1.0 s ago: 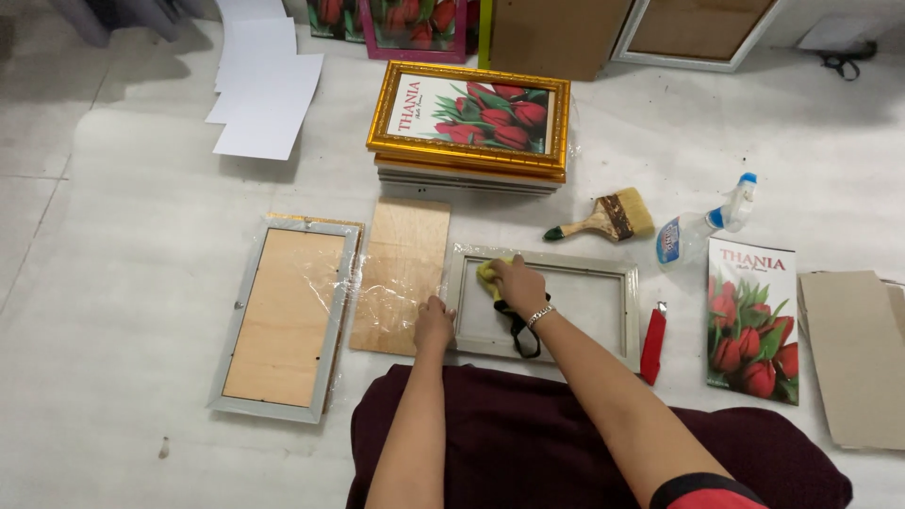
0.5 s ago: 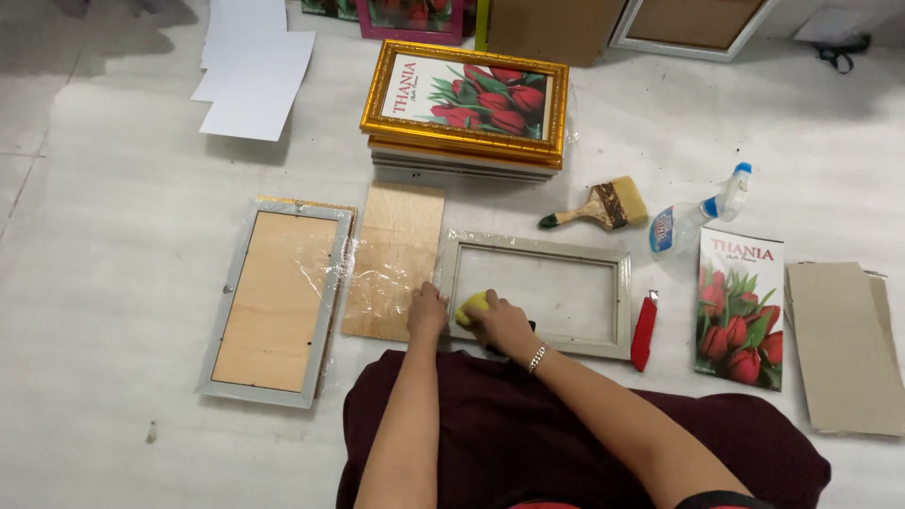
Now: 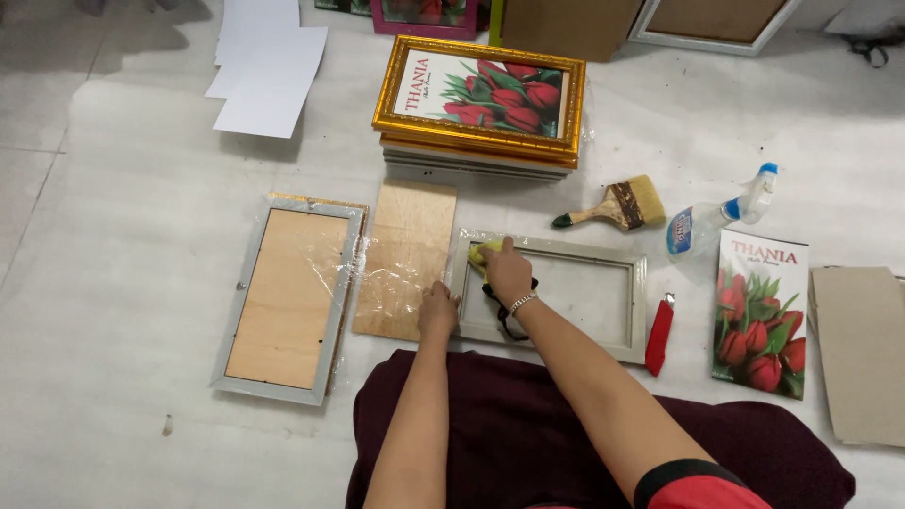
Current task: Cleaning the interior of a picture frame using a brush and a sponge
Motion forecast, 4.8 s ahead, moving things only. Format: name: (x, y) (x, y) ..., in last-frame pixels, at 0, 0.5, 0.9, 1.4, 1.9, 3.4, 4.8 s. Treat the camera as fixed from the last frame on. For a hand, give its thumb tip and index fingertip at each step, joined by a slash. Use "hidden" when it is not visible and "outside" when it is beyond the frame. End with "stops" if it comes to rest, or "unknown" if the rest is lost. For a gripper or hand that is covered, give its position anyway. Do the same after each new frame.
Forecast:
yellow cleaning sponge with black strap: (482, 257) (483, 270) (476, 309) (481, 257) (494, 314) (565, 271) (594, 329)
right hand: (489, 259)/(481, 252) (484, 274)/(471, 271) (482, 314)/(474, 312) (487, 261)/(482, 254) (504, 331)/(494, 316) (574, 273)/(568, 261) (608, 329)/(600, 314)

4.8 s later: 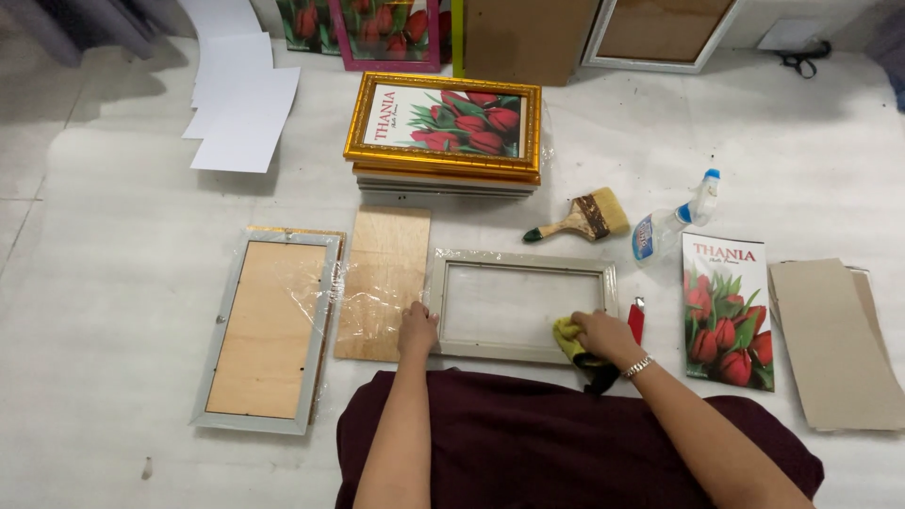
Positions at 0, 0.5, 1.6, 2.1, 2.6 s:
yellow cleaning sponge with black strap: (570, 335) (572, 302) (575, 315) (574, 285) (519, 274)
right hand: (582, 334)/(574, 321) (584, 304)/(575, 293) (588, 312)/(586, 303) (584, 291)/(583, 279) (516, 278)/(525, 273)

